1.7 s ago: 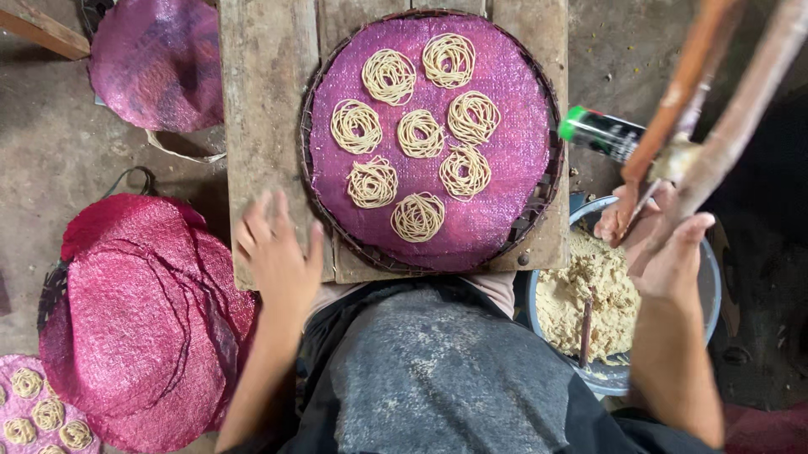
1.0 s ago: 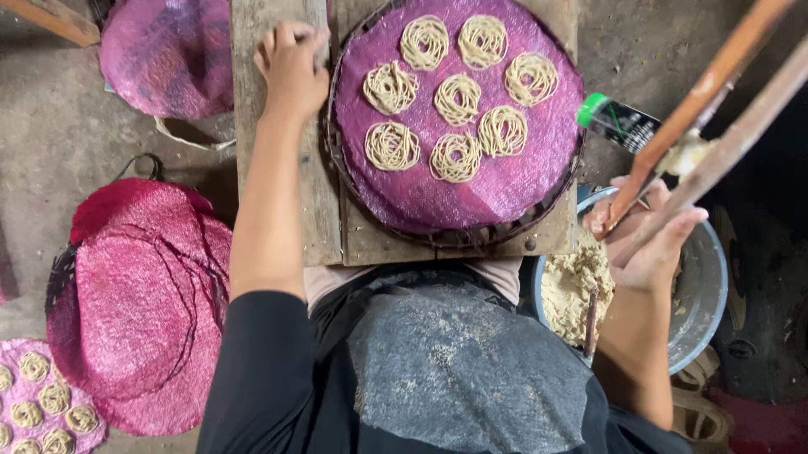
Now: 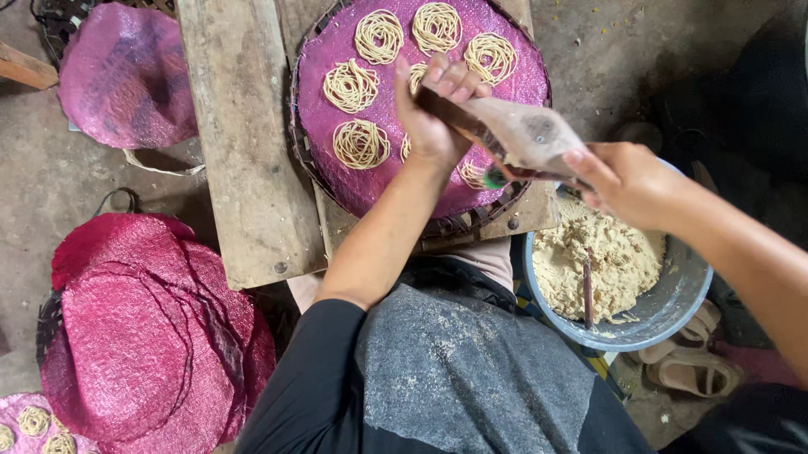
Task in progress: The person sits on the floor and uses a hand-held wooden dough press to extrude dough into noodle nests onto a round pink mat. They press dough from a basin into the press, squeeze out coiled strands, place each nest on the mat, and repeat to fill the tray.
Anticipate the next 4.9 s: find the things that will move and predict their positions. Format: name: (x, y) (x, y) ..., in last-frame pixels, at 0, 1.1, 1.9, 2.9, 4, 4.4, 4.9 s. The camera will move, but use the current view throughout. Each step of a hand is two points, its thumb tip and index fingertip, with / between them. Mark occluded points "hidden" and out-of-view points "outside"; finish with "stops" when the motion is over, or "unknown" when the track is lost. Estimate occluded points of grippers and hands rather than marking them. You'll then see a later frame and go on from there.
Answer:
wooden dough press: (528, 141) (555, 107) (499, 324) (603, 195) (647, 160) (652, 245) (647, 217)
thin wooden dough spatula: (587, 293) (587, 293) hidden (565, 288) (592, 278) (655, 282) (675, 278)
left hand: (390, 56)/(430, 87) (468, 100)/(477, 88) (496, 317)/(509, 291) (587, 234)/(587, 223) (643, 176)/(664, 117) (631, 266)/(681, 225) (635, 253)/(675, 212)
right hand: (561, 152)/(570, 162) (586, 134)/(580, 124) (566, 326)/(568, 311) (578, 306)/(585, 303) (626, 302)/(619, 290) (707, 315)/(706, 301) (792, 349)/(791, 335)

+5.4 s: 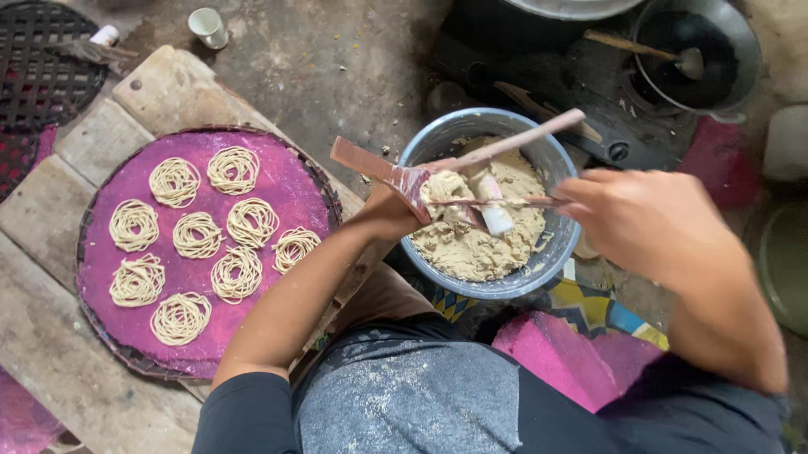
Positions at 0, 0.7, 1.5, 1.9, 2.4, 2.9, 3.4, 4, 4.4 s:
wooden dough press: (436, 180) (441, 173) (444, 131) (361, 94) (298, 258) (229, 291) (227, 158) (333, 83) (244, 126)
dark woven bamboo tray: (208, 252) (208, 252) (208, 252) (208, 252) (208, 252) (208, 252) (208, 252) (160, 211) (153, 208)
purple-pink round mat with noodle nests: (205, 250) (205, 250) (205, 250) (205, 250) (205, 250) (205, 250) (205, 250) (162, 203) (151, 199)
thin wooden dough spatula: (499, 202) (473, 192) (494, 180) (495, 178) (475, 208) (456, 236) stops
left hand: (448, 216)/(452, 160) (450, 203)/(448, 138) (448, 154)/(413, 78) (384, 130)/(379, 118) (319, 288)/(311, 255) (275, 305)/(251, 262) (158, 345)/(102, 342) (85, 309)/(49, 301) outside
right hand: (577, 212)/(570, 195) (501, 199)/(492, 186) (502, 207)/(497, 181) (501, 199)/(508, 176) (344, 196)/(318, 79) (237, 309)/(176, 223) (291, 203)/(271, 203) (364, 146)/(336, 135) (294, 164)/(290, 176)

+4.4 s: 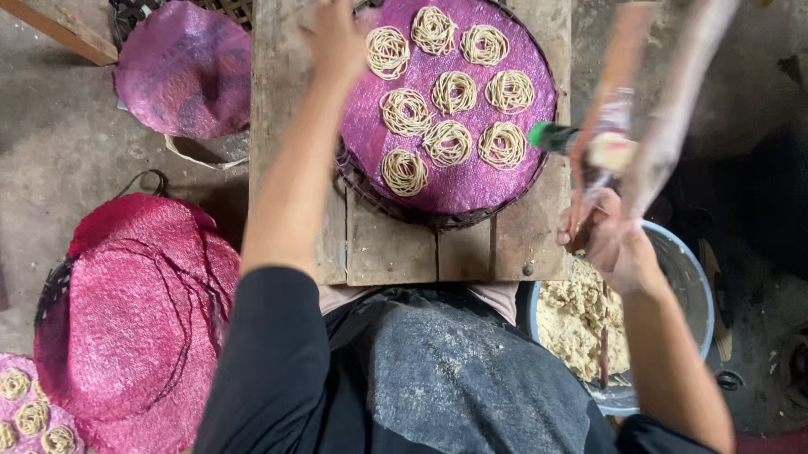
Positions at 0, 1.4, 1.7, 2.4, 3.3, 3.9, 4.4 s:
wooden dough press: (616, 151) (522, 161) (536, 152) (620, 200) (799, 301) (645, 155) (645, 165)
left hand: (407, 3)/outside (408, 70)/(439, 83) (454, 85)/(477, 92) (480, 216)/(471, 169) (610, 314)/(640, 303) (322, 133)/(304, 121) (333, 149)/(315, 126)
right hand: (631, 220)/(580, 204) (559, 178)/(568, 215) (572, 179)/(561, 199) (644, 261)/(584, 216) outside/(747, 323) (656, 218)/(595, 185) (645, 226)/(612, 187)

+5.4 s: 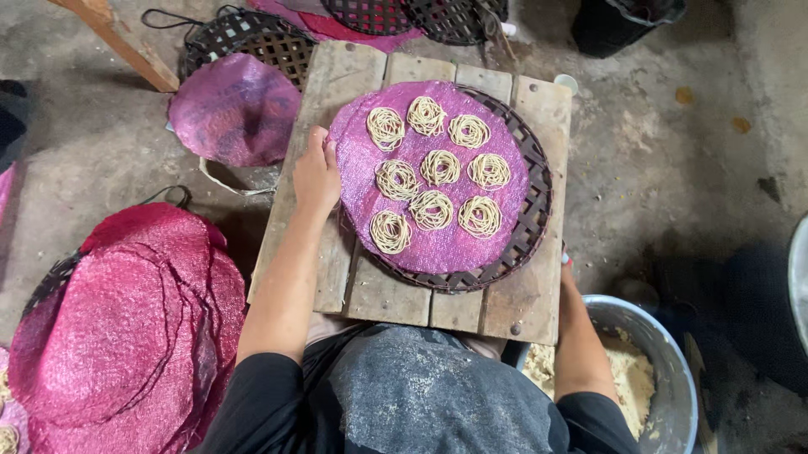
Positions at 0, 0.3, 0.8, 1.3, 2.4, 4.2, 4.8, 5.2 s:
dark woven bamboo tray: (446, 189) (446, 189) (465, 183) (383, 150) outside hidden hidden hidden
purple-pink round mat with noodle nests: (429, 177) (427, 173) (443, 170) (365, 130) outside hidden hidden hidden
crimson round woven mat: (98, 334) (98, 334) (98, 334) (98, 334) (98, 334) (178, 249) (424, 207) (427, 205)
left hand: (333, 141)/(328, 136) (325, 133)/(319, 130) (323, 120)/(315, 117) (288, 249)/(291, 211) outside (142, 217)/(153, 210) (441, 304)/(458, 271) (351, 208)/(325, 161)
right hand: (537, 238)/(537, 244) (577, 187)/(568, 188) (558, 196)/(551, 180) (488, 199)/(495, 169) (431, 210)/(425, 198) (553, 270)/(567, 275) (526, 260)/(529, 265) (600, 248)/(590, 242)

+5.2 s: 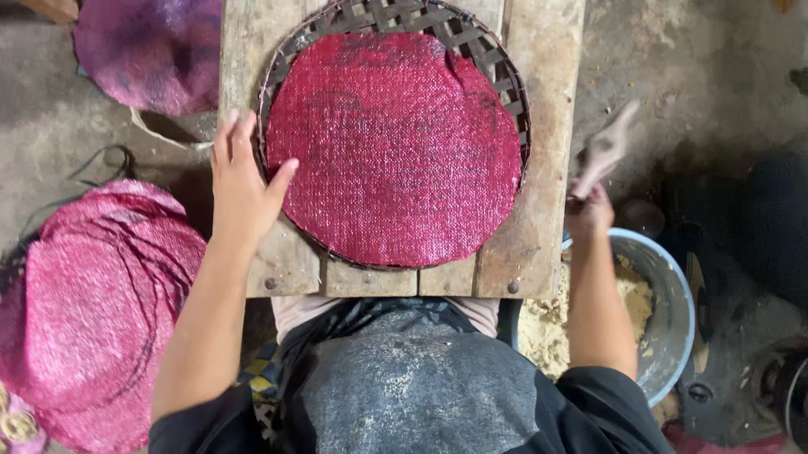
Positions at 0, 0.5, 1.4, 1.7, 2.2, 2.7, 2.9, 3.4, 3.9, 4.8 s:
wooden dough press: (600, 158) (638, 257) (639, 276) (668, 243) (658, 235) (615, 202) (604, 186) (631, 192) (430, 195) (392, 184)
woven bamboo tray with pink-tied rim: (394, 130) (394, 130) (394, 130) (394, 130) (437, 159) stops
crimson round woven mat: (393, 150) (397, 164) (440, 157) (435, 155) (459, 156) (441, 157) stops
left hand: (301, 164)/(254, 109) (391, 87)/(386, 42) (380, 241)/(391, 223) (319, 174)/(276, 117) (343, 184)/(336, 126) (373, 234)/(385, 190) (447, 223)/(476, 181) (501, 197)/(510, 145) (282, 89)/(318, 112) (235, 96)/(274, 117)
right hand: (599, 171)/(588, 165) (579, 322)/(580, 291) (576, 318)/(577, 289) (608, 284)/(625, 252) (596, 274)/(623, 241) (577, 282)/(583, 220) (574, 271)/(565, 223) (589, 277)/(581, 215) (479, 215)/(475, 255) (429, 195)/(463, 239)

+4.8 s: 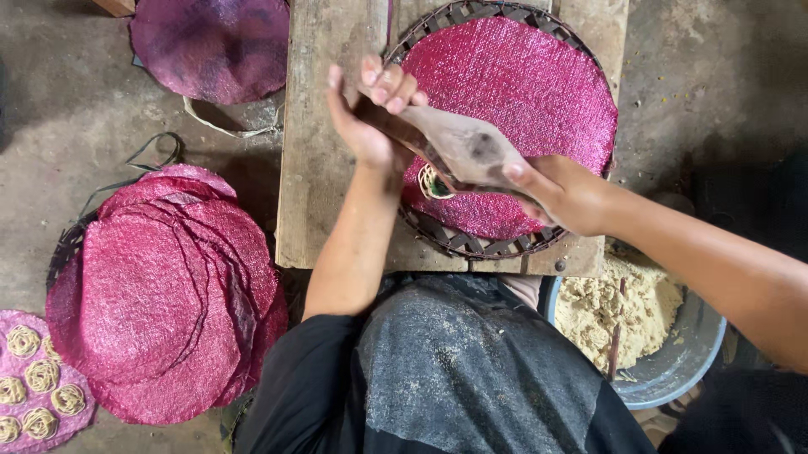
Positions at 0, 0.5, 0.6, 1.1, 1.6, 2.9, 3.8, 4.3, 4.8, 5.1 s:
wooden dough press: (470, 151) (495, 128) (496, 128) (496, 109) (454, 88) (498, 37) (598, 372) (647, 362) (653, 271) (673, 255)
left hand: (331, 69)/(367, 87) (402, 72)/(466, 103) (414, 93)/(447, 107) (383, 74)/(424, 46) (313, 6)/(353, 30) (423, 77)/(416, 29) (565, 347)/(578, 311) (604, 310)/(606, 325) (634, 293)/(644, 265) (660, 279)/(698, 239)
right hand: (504, 161)/(529, 206) (537, 144)/(549, 177) (536, 145)/(547, 177) (538, 133)/(532, 175) (495, 97)/(519, 144) (528, 60)/(526, 81) (676, 422)/(668, 397) (766, 444)/(772, 439) (728, 353)/(780, 357) (676, 304)/(698, 288)

